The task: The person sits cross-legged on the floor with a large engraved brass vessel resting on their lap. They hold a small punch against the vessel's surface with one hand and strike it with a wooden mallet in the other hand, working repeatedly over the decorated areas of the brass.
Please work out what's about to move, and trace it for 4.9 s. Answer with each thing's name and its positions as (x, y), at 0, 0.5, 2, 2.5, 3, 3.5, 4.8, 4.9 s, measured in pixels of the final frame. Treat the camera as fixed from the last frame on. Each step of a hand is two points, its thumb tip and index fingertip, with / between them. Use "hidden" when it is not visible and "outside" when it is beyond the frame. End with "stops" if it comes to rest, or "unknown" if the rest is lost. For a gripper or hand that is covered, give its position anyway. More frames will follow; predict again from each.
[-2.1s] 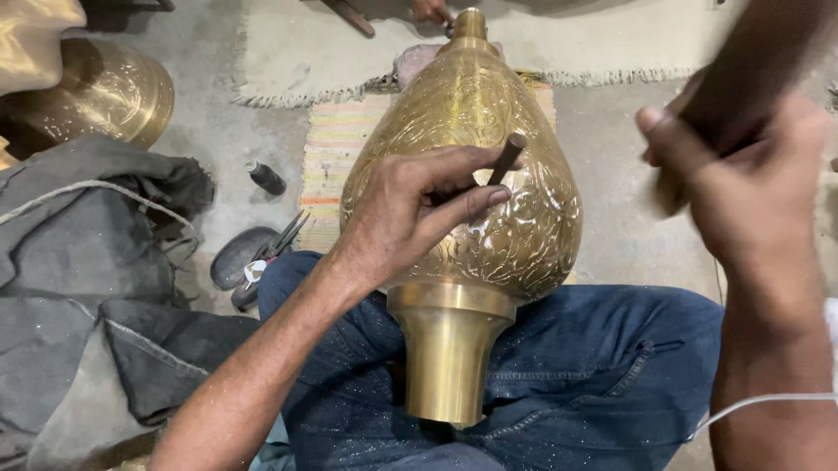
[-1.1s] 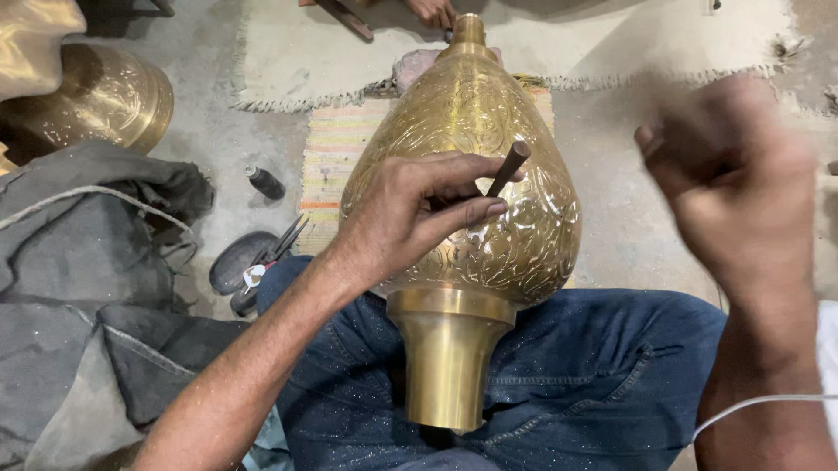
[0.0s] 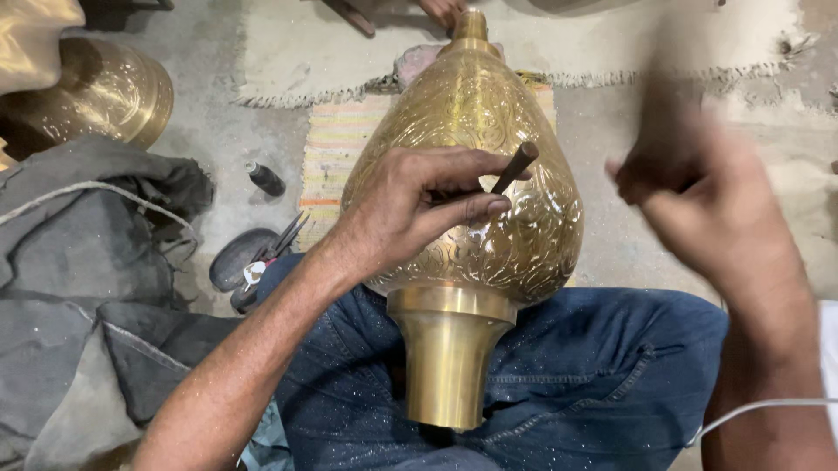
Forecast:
small dark metal punch: (512, 171) (511, 178) (279, 183) (328, 187) (359, 175) (480, 162) (437, 173) (474, 176)
flat wooden mallet stick: (665, 124) (612, 168) (643, 240) (594, 283) (609, 261) (583, 184) (599, 139) (585, 151)
left hand: (491, 206)/(504, 170) (494, 211)/(507, 177) (294, 173)/(303, 166) (337, 186)/(345, 186) (385, 184)/(374, 160) (492, 194)/(476, 161) (451, 193)/(433, 157) (478, 197)/(461, 160)
right hand: (624, 172)/(637, 159) (622, 185)/(640, 166) (607, 240)/(616, 207) (581, 267)/(572, 272) (589, 249)/(601, 241) (587, 205)/(582, 156) (585, 150)/(592, 123) (576, 165)/(579, 139)

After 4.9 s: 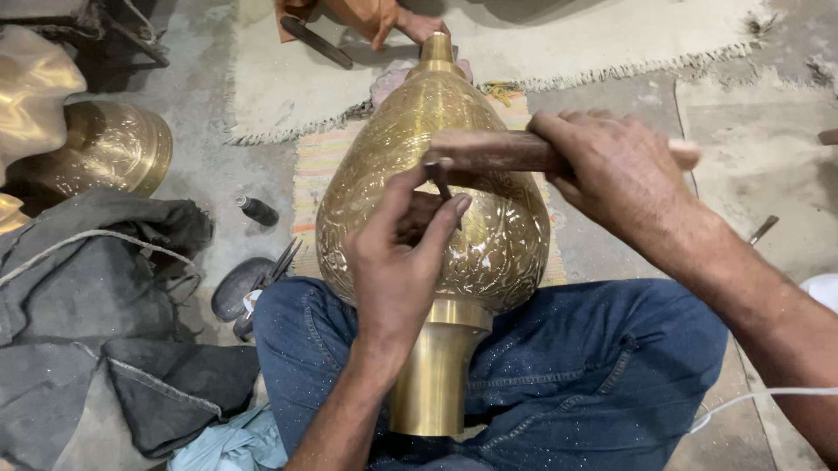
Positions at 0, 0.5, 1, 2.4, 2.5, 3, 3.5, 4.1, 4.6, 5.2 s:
small dark metal punch: (443, 187) (439, 187) (440, 183) (451, 180) stops
flat wooden mallet stick: (557, 152) (569, 110) (579, 33) (580, 99) (567, 40) (566, 68) (555, 71) (609, 72) (601, 89) (572, 66)
left hand: (449, 207)/(429, 173) (456, 205)/(436, 179) (456, 207)/(435, 180) (464, 205)/(446, 171) stops
right hand: (549, 166)/(549, 141) (549, 124)/(558, 99) (528, 93)/(544, 60) (572, 118)/(579, 87) (561, 104)/(573, 78) (563, 106)/(582, 83) (549, 110)/(574, 99) (564, 81)/(584, 87) (555, 86)/(567, 82) (572, 84)/(600, 79)

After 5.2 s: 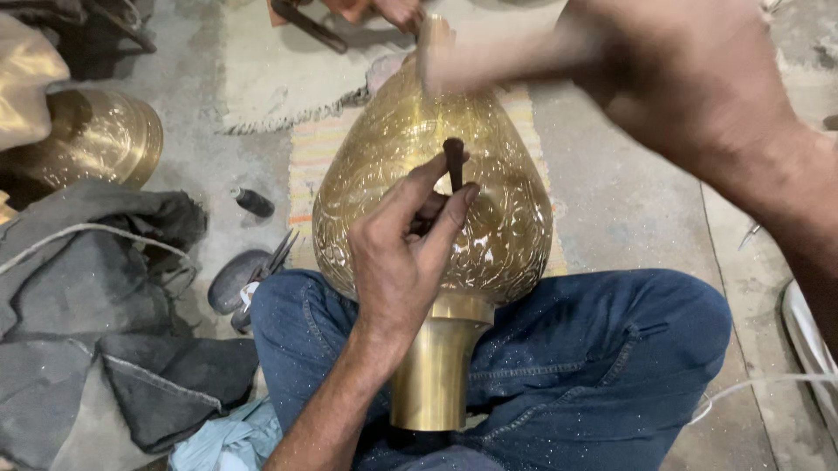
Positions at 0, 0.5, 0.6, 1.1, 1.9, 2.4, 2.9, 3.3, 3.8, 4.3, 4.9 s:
small dark metal punch: (456, 169) (458, 173) (458, 168) (459, 166) (464, 167) (453, 169) (435, 182) (438, 175) stops
flat wooden mallet stick: (576, 50) (570, 99) (587, 25) (567, 69) (569, 79) (562, 111) (553, 46) (540, 54) (552, 57) (572, 67) (535, 11)
left hand: (466, 200)/(448, 164) (466, 197)/(451, 153) (467, 197)/(451, 156) (468, 197)/(454, 162) (472, 198)/(460, 161) (464, 196)/(445, 160) (455, 204)/(434, 175) (457, 200)/(433, 167) stops
right hand: (576, 68)/(604, 63) (575, 116)/(582, 83) (559, 86)/(572, 72) (570, 111)/(584, 87) (568, 130)/(579, 91) (567, 135)/(575, 104) (554, 41)/(563, 23) (550, 69)/(562, 41) (535, 68)/(552, 45) (574, 81)/(591, 52) (552, 62)/(587, 46)

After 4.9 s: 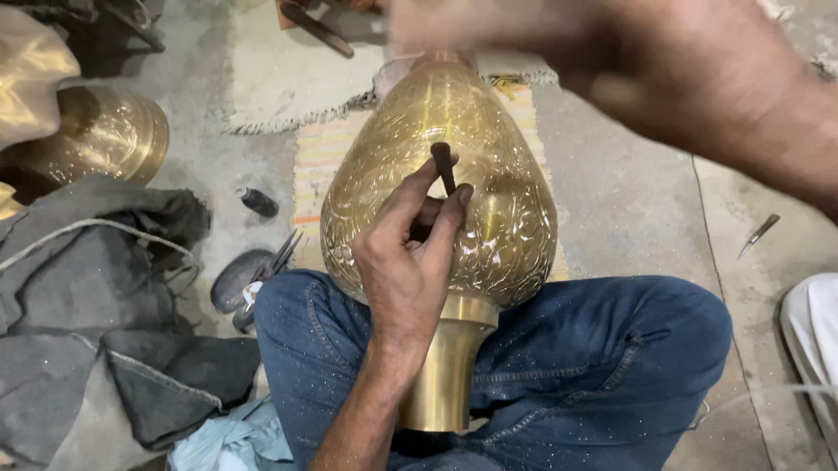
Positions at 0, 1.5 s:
flat wooden mallet stick: (543, 20) (584, 93)
right hand: (559, 70)/(594, 56) (568, 79)/(579, 74)

